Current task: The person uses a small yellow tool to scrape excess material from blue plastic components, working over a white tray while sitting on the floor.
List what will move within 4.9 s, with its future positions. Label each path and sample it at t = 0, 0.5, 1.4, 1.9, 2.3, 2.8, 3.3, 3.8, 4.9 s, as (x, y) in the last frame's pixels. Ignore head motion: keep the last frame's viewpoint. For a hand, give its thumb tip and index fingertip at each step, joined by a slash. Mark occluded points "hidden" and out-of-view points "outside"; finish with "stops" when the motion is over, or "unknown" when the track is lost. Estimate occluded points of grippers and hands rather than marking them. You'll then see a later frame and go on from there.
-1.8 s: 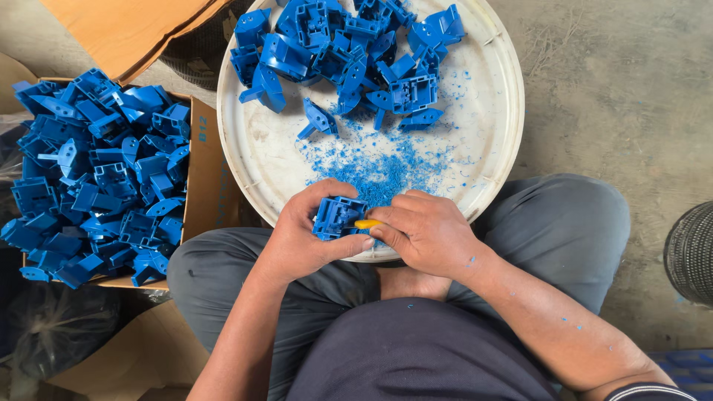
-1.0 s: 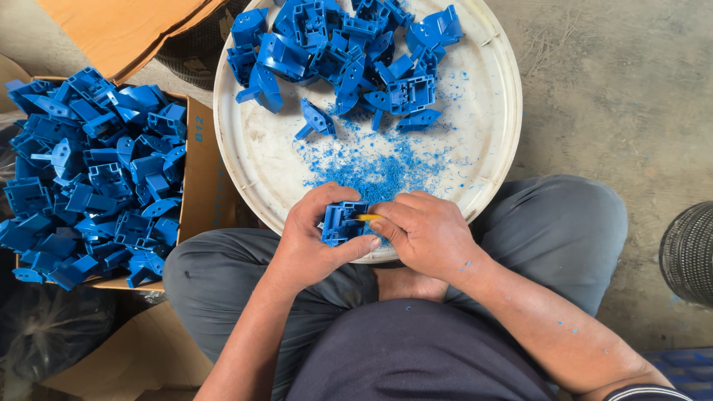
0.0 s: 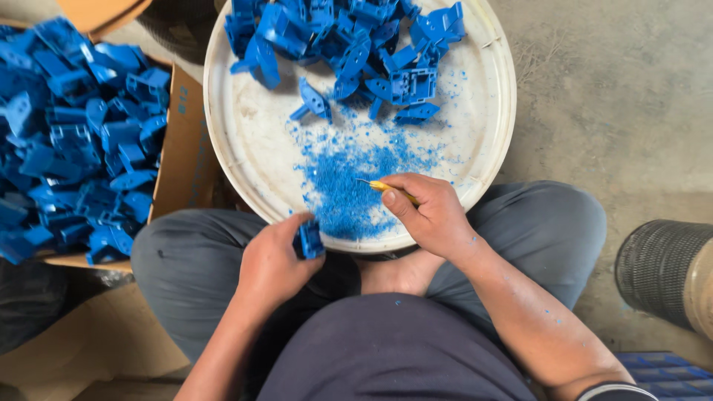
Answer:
small yellow utility knife: (383, 186) (395, 206) (381, 194) (362, 208) (362, 208) (362, 211) (377, 197) (377, 212) (376, 217)
blue plastic component: (310, 238) (356, 214) (317, 205) (331, 217) (330, 218) (332, 219) (320, 206) (340, 221) (343, 225)
left hand: (323, 254)/(313, 210) (364, 232)/(352, 207) (335, 202)/(322, 181) (340, 221)/(333, 196) (341, 221)/(334, 200) (340, 221)/(334, 197) (336, 210)/(323, 189) (306, 190)/(330, 204) (311, 185)/(333, 204)
right hand: (385, 196)/(381, 185) (367, 216)/(359, 195) (383, 197)/(369, 186) (363, 211)/(364, 213) (361, 211)/(362, 214) (362, 216)/(366, 220) (377, 203)/(369, 195) (349, 231)/(368, 212) (349, 233)/(382, 221)

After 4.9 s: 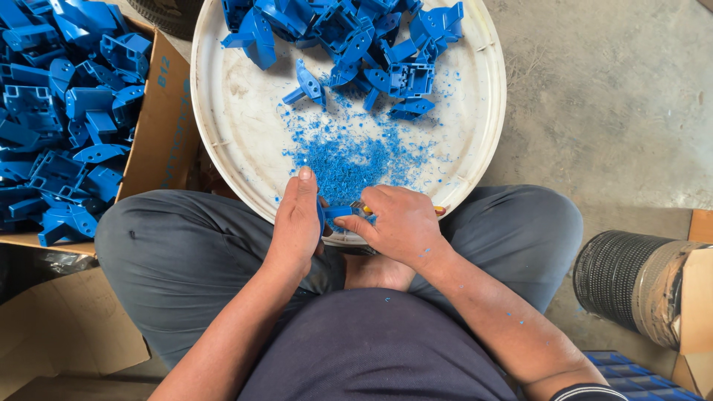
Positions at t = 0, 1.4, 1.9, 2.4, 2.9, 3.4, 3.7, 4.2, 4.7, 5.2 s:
small yellow utility knife: (368, 209) (368, 215) (369, 211) (368, 215) (370, 220) (380, 205) (372, 184) (365, 192) (388, 191) (417, 202)
blue plastic component: (332, 215) (332, 217) (328, 219) (330, 221) (332, 223) (316, 212) (107, 160) hidden hidden hidden
blue plastic component: (309, 85) (309, 85) (309, 85) (309, 85) (309, 85) (309, 85) (309, 85) (309, 85) (311, 79) (354, 174)
left hand: (302, 170)/(322, 193) (302, 168)/(324, 189) (299, 171)/(336, 192) (307, 171)/(342, 196) (311, 173)/(344, 199) (282, 167)/(318, 181) (7, 129)/(77, 138) (132, 86)/(125, 86) (323, 87)/(298, 81) (337, 171)/(339, 144)
right hand: (339, 225)/(373, 214) (339, 222)/(371, 220) (339, 227)/(367, 217) (338, 227)/(369, 221) (341, 227)/(372, 228) (357, 215)/(365, 204) (369, 193)/(362, 183) (366, 200)/(358, 185) (379, 198)/(382, 181) (421, 206)/(410, 194)

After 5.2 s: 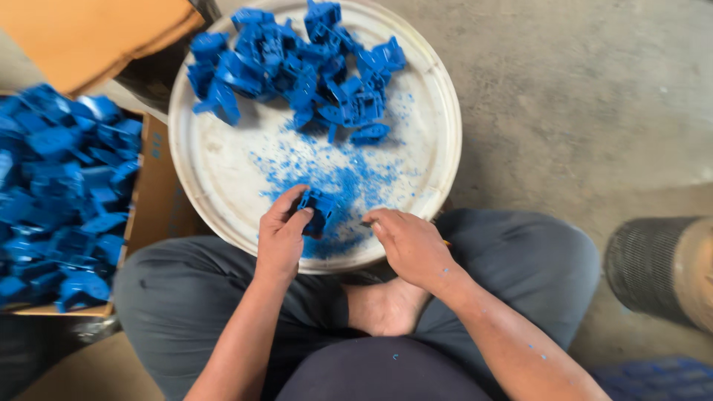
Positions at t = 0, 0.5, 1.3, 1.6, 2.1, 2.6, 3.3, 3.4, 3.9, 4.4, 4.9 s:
small yellow utility knife: (374, 224) (358, 216) (366, 203) (370, 199) (342, 220) (339, 229) (337, 234) (339, 236) (335, 233) (339, 238) (340, 240)
blue plastic component: (319, 211) (329, 230) (298, 208) (293, 204) (316, 227) (324, 237) (329, 239) stops
left hand: (307, 211)/(306, 189) (325, 230)/(328, 212) (300, 210)/(293, 199) (293, 205)/(286, 194) (299, 198)/(310, 199) (321, 203)/(323, 196) (329, 206)/(330, 198) stops
right hand: (377, 227)/(368, 218) (340, 227)/(342, 209) (350, 205)/(350, 198) (352, 205)/(358, 200) (344, 223)/(338, 217) (316, 268)/(332, 227) (315, 267)/(339, 235) (317, 264)/(342, 235) (311, 261)/(335, 231) (315, 260)/(342, 240) (317, 259)/(346, 242)

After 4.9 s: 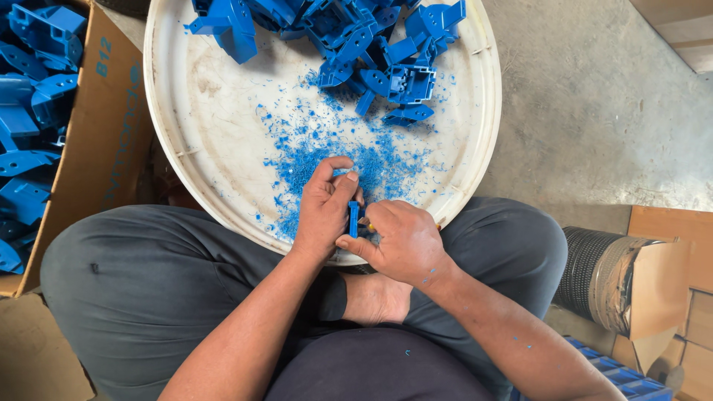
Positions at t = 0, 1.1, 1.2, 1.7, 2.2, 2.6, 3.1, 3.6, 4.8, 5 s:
small yellow utility knife: (371, 227) (371, 236) (371, 235) (397, 204) (387, 205) stops
blue plastic component: (354, 218) (356, 217) (356, 217) (362, 213) (360, 212) (362, 212) (362, 211) (367, 207) (367, 191) (365, 191)
left hand: (356, 175)/(356, 165) (357, 174)/(356, 164) (355, 173)/(355, 164) (346, 176)/(359, 201) (349, 178)/(355, 197) (351, 177)/(357, 198) (356, 177)/(363, 197) (359, 173)/(364, 193) (361, 194)/(358, 194) (362, 197)/(359, 195)
right hand: (340, 246)/(375, 230) (339, 244)/(379, 240) (339, 244)/(378, 242) (370, 209)/(383, 206) (350, 239)/(383, 207) (350, 242)/(384, 206) (348, 245)/(386, 209) (352, 234)/(382, 214) (358, 217)/(388, 216) (359, 218)/(390, 218)

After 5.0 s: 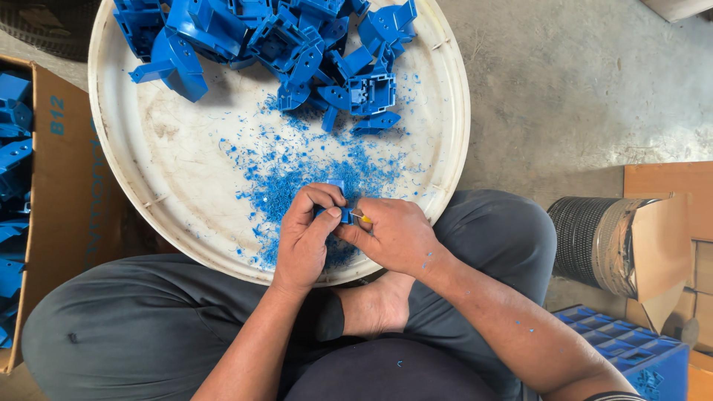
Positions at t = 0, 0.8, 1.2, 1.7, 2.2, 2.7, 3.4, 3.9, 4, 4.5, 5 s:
small yellow utility knife: (365, 219) (346, 225) (342, 228) (343, 228) (350, 222) (354, 218) (362, 215) (360, 217) (358, 218) stops
blue plastic component: (338, 207) (328, 225) (329, 224) (330, 223) (332, 222) (333, 219) (333, 218) (335, 219) stops
left hand: (335, 214)/(332, 213) (315, 187)/(322, 207) (318, 186)/(319, 210) (321, 186)/(321, 210) (322, 187)/(322, 211) (323, 186)/(322, 212) (329, 187)/(329, 208) (332, 189)/(330, 210) stops
right hand: (337, 235)/(369, 228) (352, 219)/(348, 222) (341, 228)/(343, 226) (341, 230)/(343, 227) (339, 232)/(340, 218) (339, 230)/(340, 206) (333, 255)/(351, 210) (331, 254)/(354, 214) (331, 256)/(353, 214) (331, 273)/(356, 218) (333, 264)/(358, 223)

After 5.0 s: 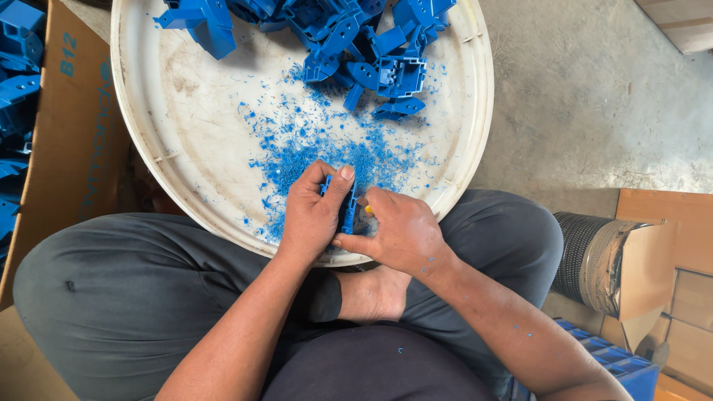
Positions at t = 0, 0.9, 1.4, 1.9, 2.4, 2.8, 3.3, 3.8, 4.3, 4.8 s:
small yellow utility knife: (369, 208) (368, 214) (366, 220) (369, 222) (370, 209) (368, 217) (390, 200) (381, 218) (366, 206) (365, 206)
blue plastic component: (346, 205) (344, 201) (344, 200) (341, 199) (341, 192) (337, 192) (352, 212) (339, 200) stops
left hand: (350, 171)/(342, 190) (342, 165)/(337, 186) (341, 165)/(338, 186) (322, 157)/(326, 179) (308, 162)/(322, 174) (308, 158)/(324, 172) (345, 169)/(346, 187) (323, 157)/(327, 177) stops
right hand: (338, 245)/(368, 208) (338, 239)/(373, 218) (334, 240)/(371, 223) (337, 232)/(377, 225) (342, 215)/(370, 219) (343, 222)/(371, 223) (370, 192)/(377, 190) (360, 215)/(365, 213) (340, 228)/(359, 201) (339, 228)/(360, 203)

